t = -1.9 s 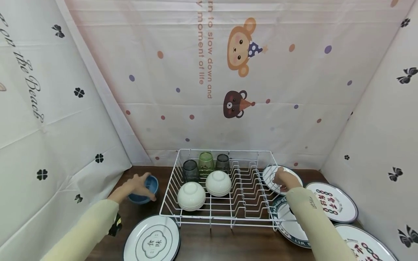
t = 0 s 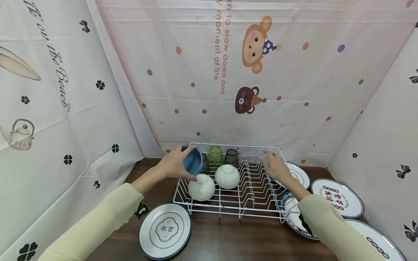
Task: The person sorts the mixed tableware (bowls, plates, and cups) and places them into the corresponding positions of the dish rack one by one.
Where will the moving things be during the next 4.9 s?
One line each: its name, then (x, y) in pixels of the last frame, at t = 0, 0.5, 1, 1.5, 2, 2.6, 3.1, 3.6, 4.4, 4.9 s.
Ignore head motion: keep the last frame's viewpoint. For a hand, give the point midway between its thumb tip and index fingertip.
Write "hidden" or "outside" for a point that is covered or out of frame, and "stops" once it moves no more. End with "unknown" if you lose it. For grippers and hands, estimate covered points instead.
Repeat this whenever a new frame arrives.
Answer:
blue bowl: (191, 161) (204, 161) (215, 162) (220, 163) (222, 166) (225, 167) (231, 163) (236, 167) (235, 174) (230, 177)
left hand: (198, 163) (212, 161) (221, 163) (227, 164) (229, 167) (232, 169) (219, 161) (192, 149) (188, 159) (189, 161)
right hand: (265, 155) (229, 165) (225, 161) (228, 153) (227, 158) (229, 160) (234, 157) (240, 159) (235, 167) (230, 171)

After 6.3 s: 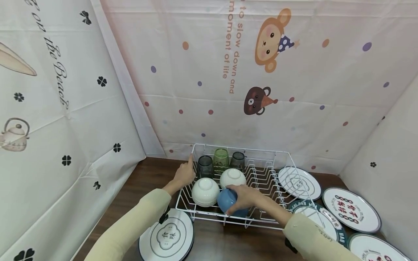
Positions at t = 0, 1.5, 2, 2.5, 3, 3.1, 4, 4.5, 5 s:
right hand: (228, 202) (228, 207) (227, 209) (227, 210) (225, 208) (226, 208) (226, 208) (227, 208) (251, 179)

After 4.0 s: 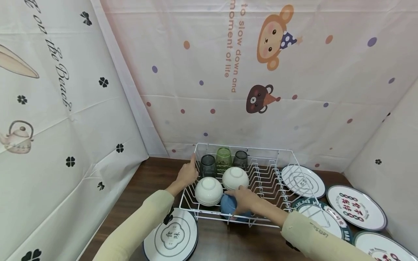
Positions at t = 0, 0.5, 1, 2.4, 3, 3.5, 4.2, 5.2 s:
small white plate with flower outline: (171, 236) (171, 236) (171, 236) (171, 236) (171, 236) (171, 236) (171, 236) (159, 198)
left hand: (195, 162) (195, 162) (194, 163) (195, 161) (193, 168) (168, 211) (167, 216) (155, 180)
right hand: (230, 208) (231, 207) (254, 178) (306, 174) stops

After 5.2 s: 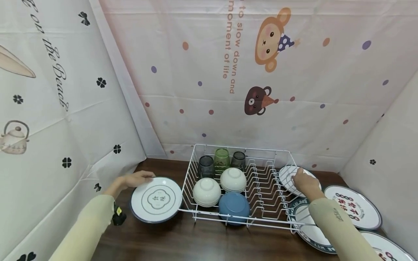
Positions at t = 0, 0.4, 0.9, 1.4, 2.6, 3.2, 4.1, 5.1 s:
small white plate with flower outline: (157, 199) (153, 175) (176, 158) (198, 155) (221, 162) (228, 164) (242, 156) (264, 148)
left hand: (153, 181) (136, 161) (156, 151) (179, 149) (201, 155) (207, 155) (191, 160) (191, 166)
right hand: (303, 177) (302, 178) (303, 177) (302, 171) (248, 161) (249, 162) (264, 154) (278, 137)

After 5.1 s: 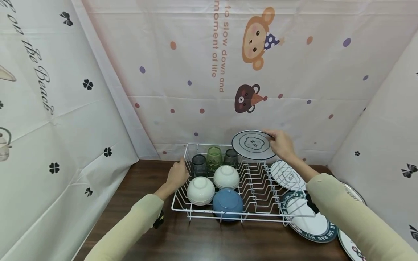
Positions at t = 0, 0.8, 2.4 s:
small white plate with flower outline: (255, 144) (254, 149) (256, 157)
right hand: (268, 133) (261, 138) (262, 144)

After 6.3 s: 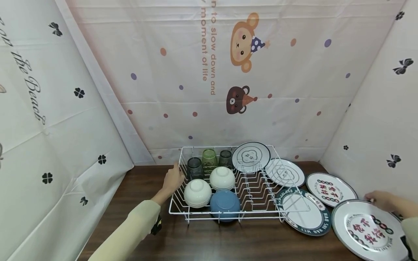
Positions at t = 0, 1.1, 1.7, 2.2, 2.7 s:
large white plate with red characters: hidden hidden (291, 159) (259, 158) (245, 159)
left hand: (179, 169) (181, 169) (180, 162) (219, 148) (225, 155)

